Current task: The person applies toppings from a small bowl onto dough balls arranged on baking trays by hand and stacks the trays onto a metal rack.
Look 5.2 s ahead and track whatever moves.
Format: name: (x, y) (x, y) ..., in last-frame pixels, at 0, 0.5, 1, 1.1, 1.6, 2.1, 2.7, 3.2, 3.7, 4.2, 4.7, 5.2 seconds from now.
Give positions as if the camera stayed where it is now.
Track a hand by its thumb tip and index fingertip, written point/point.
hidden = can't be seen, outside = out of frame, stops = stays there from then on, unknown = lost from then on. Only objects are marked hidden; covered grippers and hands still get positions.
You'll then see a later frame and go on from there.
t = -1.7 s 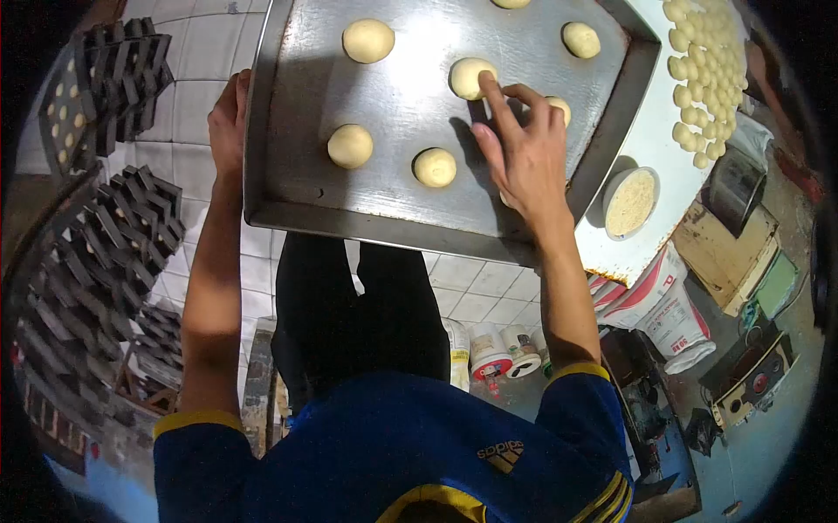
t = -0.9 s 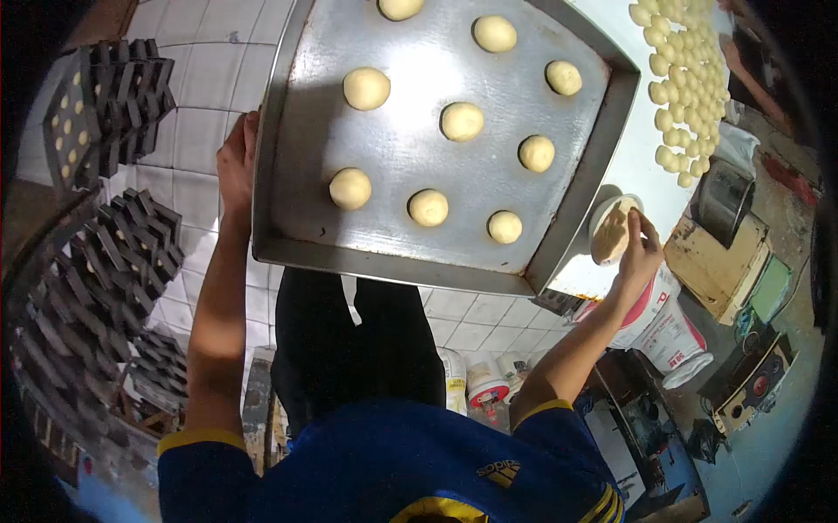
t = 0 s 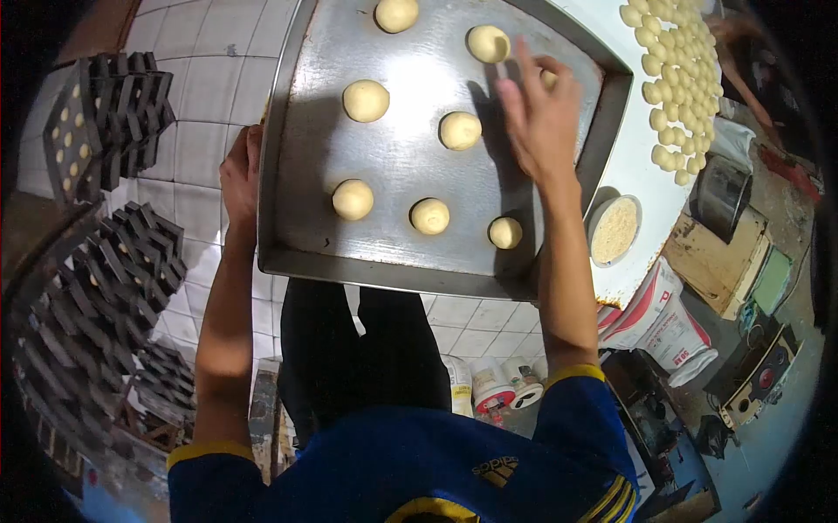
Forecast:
left hand: (251, 128)/(266, 135) (252, 129)/(265, 135) (252, 128)/(262, 134) (251, 129)/(263, 136) (250, 126)/(261, 139) (251, 126)/(265, 136) (251, 128)/(263, 136) (250, 128)/(258, 140) (251, 134)/(259, 133) (252, 133)/(260, 133) (252, 129)/(260, 143) (263, 208)/(247, 179)
right hand: (516, 83)/(532, 55) (614, 218)/(620, 217) (495, 66)/(498, 60) (431, 22)/(436, 14) (418, 38)/(431, 4) (611, 216)/(617, 221) (455, 134)/(457, 122) (359, 142)/(362, 102) (624, 212)/(631, 212) (607, 200)/(600, 197) (352, 229)/(340, 210) (539, 247)/(579, 216)

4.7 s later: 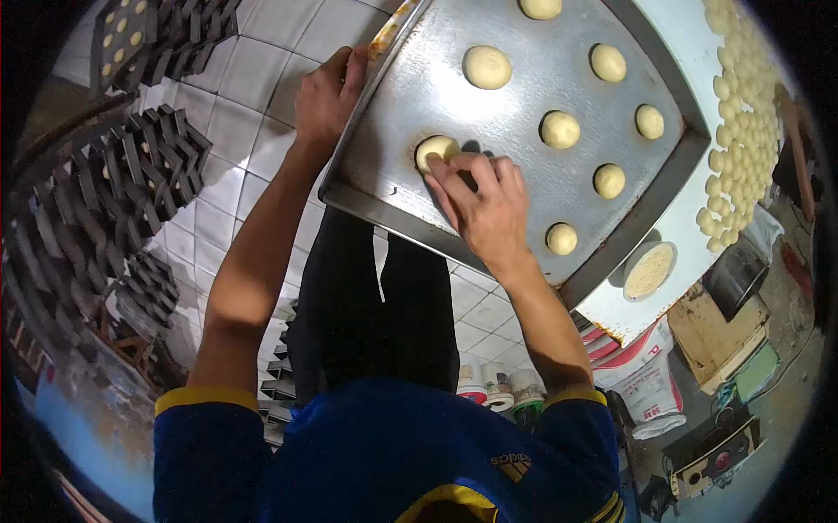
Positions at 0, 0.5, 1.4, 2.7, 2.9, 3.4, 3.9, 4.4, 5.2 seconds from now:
metal baking tray with nine dough balls: (540, 133) (558, 135) (279, 65) (110, 31) stops
stained metal baking tray with nine dough balls: hidden hidden (27, 303) (27, 303) (27, 303) (27, 303) (24, 304) hidden (507, 80)
left hand: (362, 48)/(356, 67) (353, 131)/(339, 96) (144, 208)/(143, 170) (98, 93)/(95, 99) (80, 125)/(82, 134) (53, 380)/(60, 378) (56, 367)/(57, 357) (70, 388)/(68, 384) (187, 214)/(201, 159)
right hand: (437, 185)/(435, 162) (605, 262)/(643, 247) (514, 187)/(526, 147) unknown

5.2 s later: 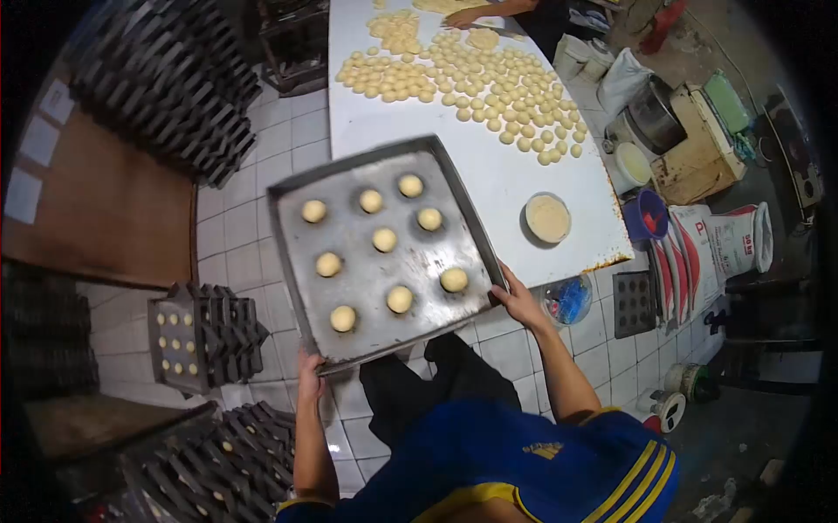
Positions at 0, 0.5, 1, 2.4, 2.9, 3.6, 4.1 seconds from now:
stained metal baking tray with nine dough balls: (384, 245) (421, 248) (422, 254) (425, 251) stops
left hand: (317, 359)/(312, 340) (359, 319)/(355, 311) (329, 277)/(330, 276) (336, 250)/(336, 243) (346, 252)/(344, 250) (347, 254)/(348, 250) (341, 258)/(343, 254)
right hand: (491, 289)/(493, 258) (532, 242)/(536, 237) (537, 203)/(542, 201) (537, 208)/(540, 205) (467, 183)/(468, 181) (540, 198)/(543, 194) (536, 200)/(540, 199)

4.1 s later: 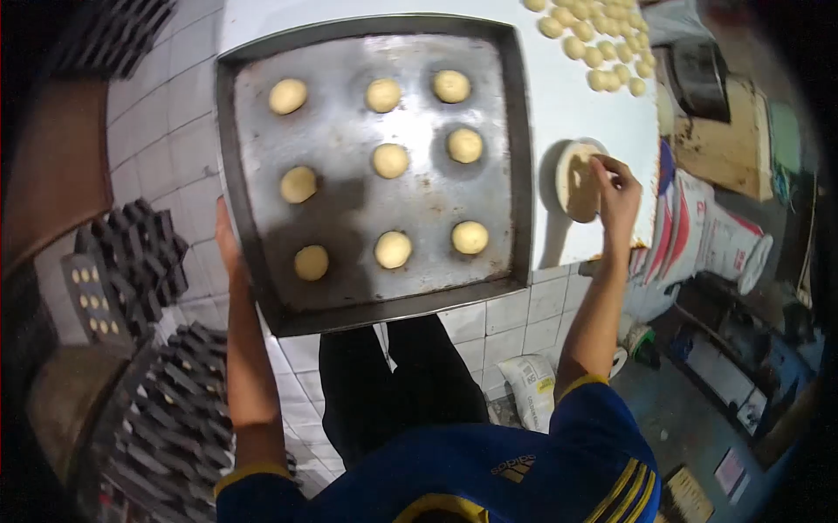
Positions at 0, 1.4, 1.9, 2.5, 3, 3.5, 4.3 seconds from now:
right hand: (591, 161)/(594, 158) (577, 160)/(585, 157) (501, 238)/(503, 230) (574, 199)/(580, 186) (585, 167)/(584, 163) (381, 93)/(384, 85) (583, 166)/(593, 167)

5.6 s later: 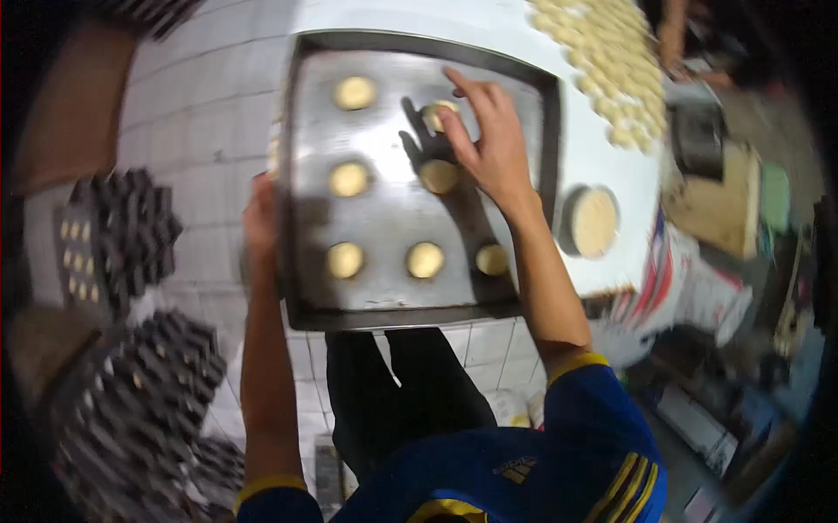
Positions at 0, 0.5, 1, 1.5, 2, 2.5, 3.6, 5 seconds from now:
stained metal baking tray with nine dough balls: (431, 179) (430, 180) (428, 184) (428, 178) (428, 174) (428, 184) (423, 191) (419, 194)
right hand: (455, 118)/(457, 93) (604, 216)/(608, 216) (546, 258)/(543, 249) (432, 288)/(431, 271) (599, 217)/(602, 212) (568, 219)/(564, 208) (590, 211)/(596, 207) (387, 285)/(386, 275)

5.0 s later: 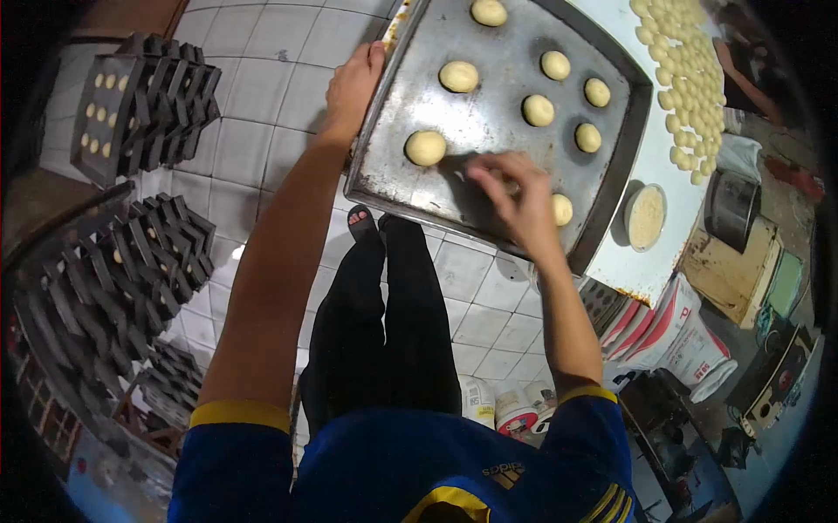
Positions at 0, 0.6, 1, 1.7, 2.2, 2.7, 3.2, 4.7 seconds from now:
stained metal baking tray with nine dough balls: (522, 115) (521, 113) (523, 110) (223, 71) (82, 122) (90, 113) stops
left hand: (380, 45)/(375, 55) (358, 75)/(355, 68) (386, 150)/(364, 113) (142, 239)/(131, 208) (76, 203)/(73, 204) (84, 145)/(87, 161) (107, 363)/(111, 356) (75, 402)/(48, 387)
right hand: (482, 174)/(482, 166) (528, 177)/(549, 138) (581, 243)/(591, 232) (347, 63)/(364, 37) (84, 52)/(111, 28) (109, 37)/(150, 12) (141, 48)/(174, 40) unknown

